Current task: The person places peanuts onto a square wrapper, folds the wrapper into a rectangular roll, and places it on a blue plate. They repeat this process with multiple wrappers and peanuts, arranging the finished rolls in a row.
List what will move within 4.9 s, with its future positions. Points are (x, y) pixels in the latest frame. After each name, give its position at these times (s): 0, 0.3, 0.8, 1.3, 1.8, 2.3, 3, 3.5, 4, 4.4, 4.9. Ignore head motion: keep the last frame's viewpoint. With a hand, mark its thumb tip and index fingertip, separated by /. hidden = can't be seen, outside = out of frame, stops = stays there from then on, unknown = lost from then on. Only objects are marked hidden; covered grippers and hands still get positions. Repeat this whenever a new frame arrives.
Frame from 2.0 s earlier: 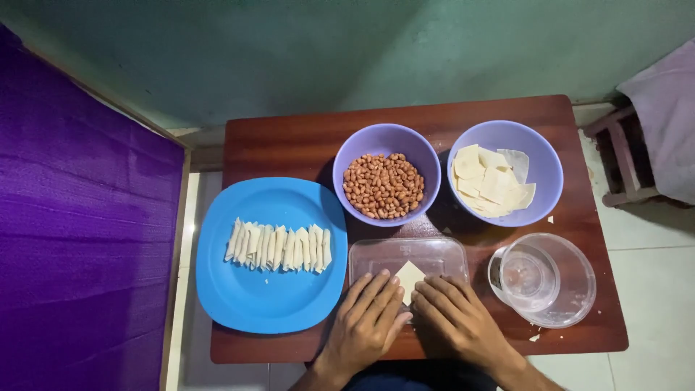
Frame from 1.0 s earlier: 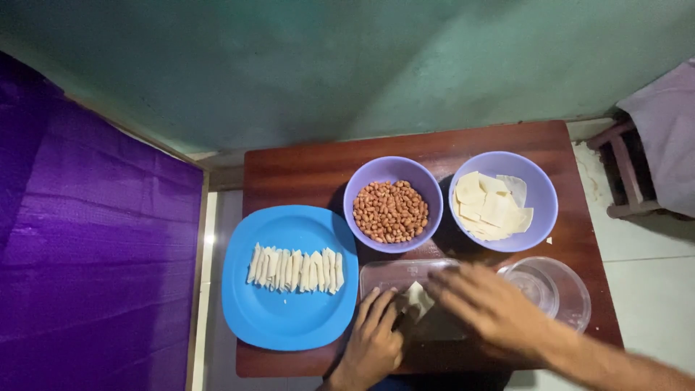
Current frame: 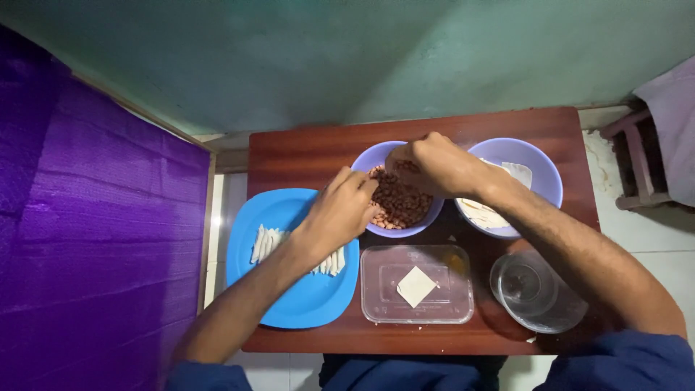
pinch of peanuts: hidden hidden hidden hidden hidden hidden hidden (410, 173) (414, 177) (421, 177) (432, 184)
left hand: (374, 209)/(374, 185) (381, 204)/(379, 188) (380, 187)/(383, 179) (378, 190)/(382, 182) (381, 194)/(385, 188) (381, 199)/(387, 191) (381, 205)/(380, 200) (400, 214)/(398, 195) (393, 218)/(401, 187) (396, 200)/(401, 166) (394, 201)/(410, 184)
right hand: (398, 176)/(396, 169) (394, 179)/(394, 174) (405, 182)/(400, 173) (393, 180)/(388, 177) (395, 182)/(385, 176) (399, 181)/(396, 175) (417, 179)/(421, 182) (413, 178)/(409, 165) (419, 179)/(422, 184) (424, 177)/(422, 173) (435, 184)/(434, 179)

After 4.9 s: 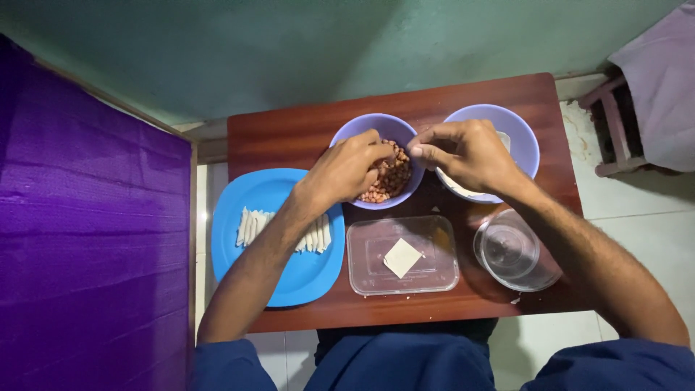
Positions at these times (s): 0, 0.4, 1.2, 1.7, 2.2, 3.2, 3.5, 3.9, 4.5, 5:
pinch of peanuts: (409, 151) (408, 168) (433, 232) hidden hidden hidden hidden hidden hidden hidden
left hand: (374, 174)/(389, 155) (379, 185)/(392, 155) (384, 190)/(383, 182) (402, 291)/(398, 283) (403, 283)/(399, 283) (400, 282)/(399, 281) (402, 281)/(400, 280) (403, 281)/(403, 279) (404, 278)/(404, 275) (404, 273)/(402, 273)
right hand: (412, 151)/(411, 146) (417, 168)/(407, 158) (440, 237)/(432, 225) (424, 290)/(417, 284) (413, 284)/(406, 280) (413, 281)/(409, 276) (407, 284)/(405, 278) (413, 283)/(407, 276) (412, 279)/(408, 271) (413, 273)/(410, 268)

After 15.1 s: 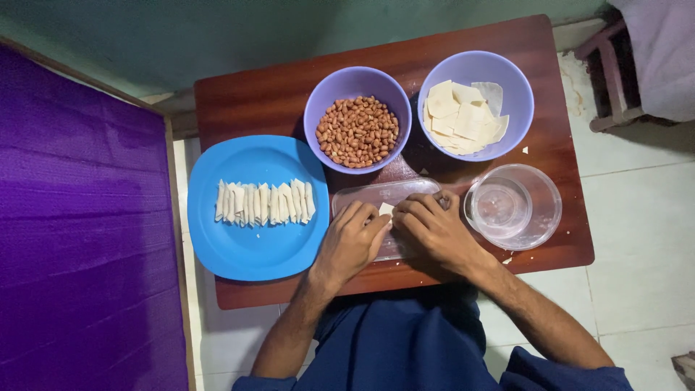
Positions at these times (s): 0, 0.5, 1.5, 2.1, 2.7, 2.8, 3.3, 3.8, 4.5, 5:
left hand: (389, 222)/(387, 223) (389, 222)/(387, 219) (387, 219)/(386, 219) (390, 226)/(387, 220) (388, 223)/(388, 220) (387, 221)/(389, 217) (384, 225)/(391, 204) (385, 218)/(397, 202) (385, 218)/(393, 205) (385, 217)/(390, 209)

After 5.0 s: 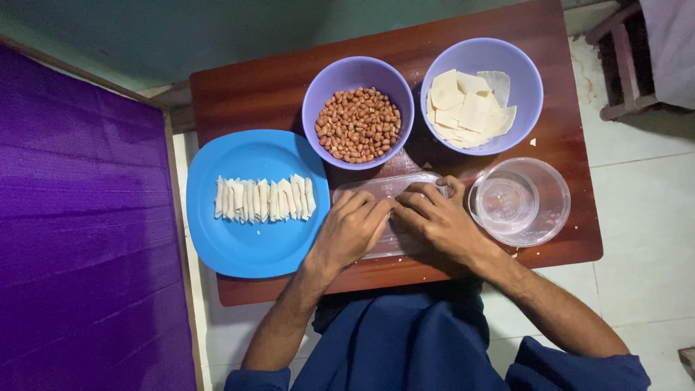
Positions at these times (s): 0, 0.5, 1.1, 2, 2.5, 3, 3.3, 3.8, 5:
square dough wrapper: (390, 213) (390, 207) (389, 201) (383, 208) (381, 219) (375, 220) (378, 219) (392, 223) (393, 233)
left hand: (388, 214)/(392, 206) (387, 213)/(387, 206) (388, 208)/(384, 207) (393, 225)/(390, 221) (391, 231)/(399, 229) (378, 223)/(386, 220) (376, 223)/(387, 215) (393, 226)/(400, 217) (401, 239)/(406, 233)
right hand: (400, 224)/(394, 207) (398, 222)/(393, 205) (399, 214)/(393, 203) (394, 214)/(395, 205) (391, 226)/(395, 221) (412, 234)/(420, 219) (481, 219)/(508, 201) (452, 259)/(468, 258) (418, 257)/(419, 254)

